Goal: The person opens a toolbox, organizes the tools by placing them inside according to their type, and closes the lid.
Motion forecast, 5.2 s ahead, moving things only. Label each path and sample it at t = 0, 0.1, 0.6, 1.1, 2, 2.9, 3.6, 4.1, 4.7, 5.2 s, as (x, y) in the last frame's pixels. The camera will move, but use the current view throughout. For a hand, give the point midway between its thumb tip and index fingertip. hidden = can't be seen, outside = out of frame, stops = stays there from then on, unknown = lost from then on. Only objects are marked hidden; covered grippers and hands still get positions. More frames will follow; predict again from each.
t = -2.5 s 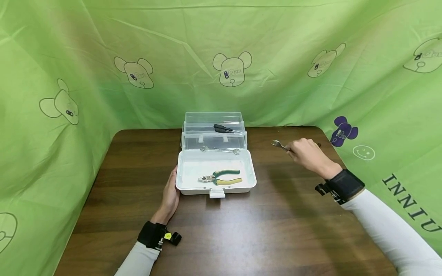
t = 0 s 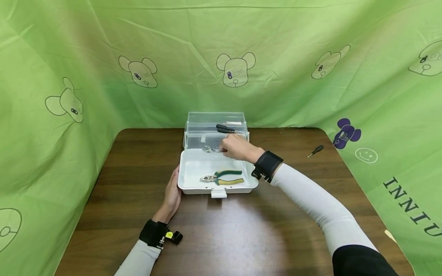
right hand: (231, 149) (231, 149) (229, 150) (227, 154) (236, 149) (290, 136) (327, 139) (329, 144) (326, 147) (326, 148)

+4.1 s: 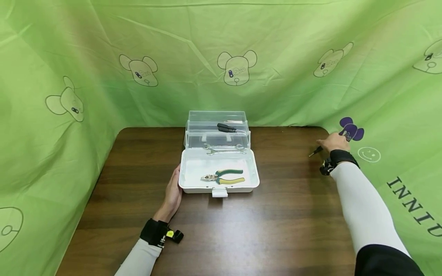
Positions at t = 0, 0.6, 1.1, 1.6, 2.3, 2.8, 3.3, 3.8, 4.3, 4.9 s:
small black-handled screwdriver: (316, 151) (316, 151) (316, 152) (318, 148) (317, 146) (312, 139) (298, 128) (282, 118) (258, 109) (236, 113)
right hand: (331, 143) (328, 146) (329, 147) (328, 146) (326, 146) (319, 142) (305, 130) (286, 118) (260, 110) (239, 114)

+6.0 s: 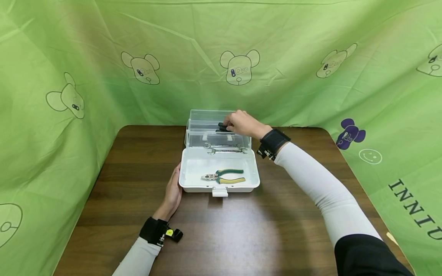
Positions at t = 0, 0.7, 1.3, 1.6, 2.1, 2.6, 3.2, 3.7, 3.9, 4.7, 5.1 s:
right hand: (230, 128) (238, 119) (261, 110) (263, 114) (259, 121) (257, 120) (256, 120) unknown

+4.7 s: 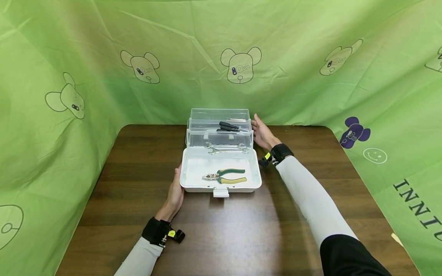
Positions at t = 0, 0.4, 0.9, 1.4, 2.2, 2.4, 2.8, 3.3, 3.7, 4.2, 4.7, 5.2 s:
white toolbox with clear lid: (220, 153) (220, 153) (220, 153) (220, 152) (221, 152) (221, 152) (221, 152) (221, 154) (221, 154) (221, 158) (221, 161) (221, 163)

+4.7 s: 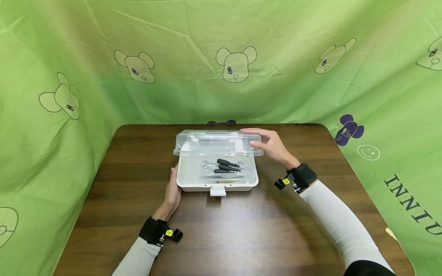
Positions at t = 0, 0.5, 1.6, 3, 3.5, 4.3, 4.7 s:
right hand: (251, 138) (252, 152) (251, 171) (251, 182) (233, 207) (229, 196) (227, 194)

